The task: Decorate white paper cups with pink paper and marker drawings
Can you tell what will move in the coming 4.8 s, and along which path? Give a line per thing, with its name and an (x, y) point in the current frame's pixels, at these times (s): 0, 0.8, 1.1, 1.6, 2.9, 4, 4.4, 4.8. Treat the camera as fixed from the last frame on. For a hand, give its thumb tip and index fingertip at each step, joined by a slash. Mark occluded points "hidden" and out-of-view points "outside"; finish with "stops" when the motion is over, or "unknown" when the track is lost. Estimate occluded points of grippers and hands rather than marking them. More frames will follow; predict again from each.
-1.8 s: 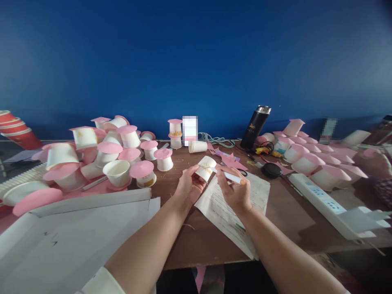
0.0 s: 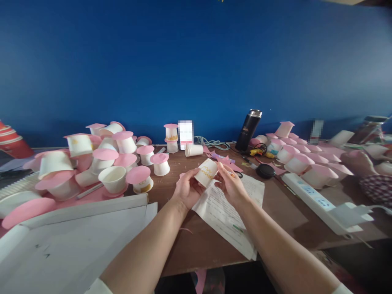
left hand: (200, 169)/(199, 169) (207, 173)/(200, 175) (210, 174)/(204, 176) (210, 174)/(207, 177) (210, 174)/(206, 177) (207, 173)/(200, 179) stops
right hand: (218, 164)/(214, 164) (226, 167)/(224, 157) (220, 171)/(216, 169) (218, 172)/(214, 169) (218, 173)/(213, 171) stops

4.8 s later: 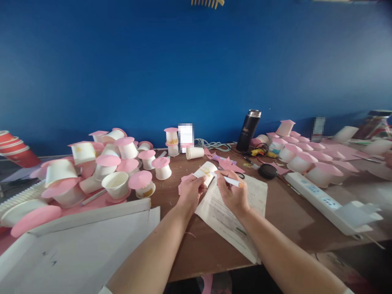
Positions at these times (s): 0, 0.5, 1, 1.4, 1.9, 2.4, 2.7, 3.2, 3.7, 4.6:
left hand: (208, 176)/(202, 181) (207, 176)/(201, 182) (208, 176)/(198, 182) (208, 176)/(199, 182) (207, 175)/(199, 183) (207, 175)/(199, 182) (206, 175)/(199, 183) (206, 175)/(199, 182) (207, 176)/(201, 181) (216, 184)/(209, 189)

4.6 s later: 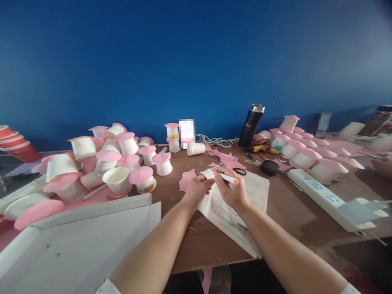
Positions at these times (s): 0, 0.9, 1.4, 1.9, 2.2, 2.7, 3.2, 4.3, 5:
white paper cup with orange drawings: (208, 175) (206, 169) (207, 166) (215, 169) (214, 169) (205, 167) (207, 167) stops
white marker with orange end: (226, 177) (234, 176) (237, 169) (237, 167) (234, 167) (235, 176) (233, 178) stops
left hand: (217, 180)/(210, 184) (210, 172)/(209, 176) (212, 174)/(209, 181) (223, 180)/(219, 176) (213, 170)/(214, 171) (204, 169)/(197, 170) (206, 168)/(202, 171) stops
right hand: (216, 172)/(212, 171) (222, 169)/(217, 168) (229, 163)/(227, 156) (228, 157)/(224, 158) (226, 159)/(225, 157) (225, 167)/(221, 161) (220, 171)/(215, 169) stops

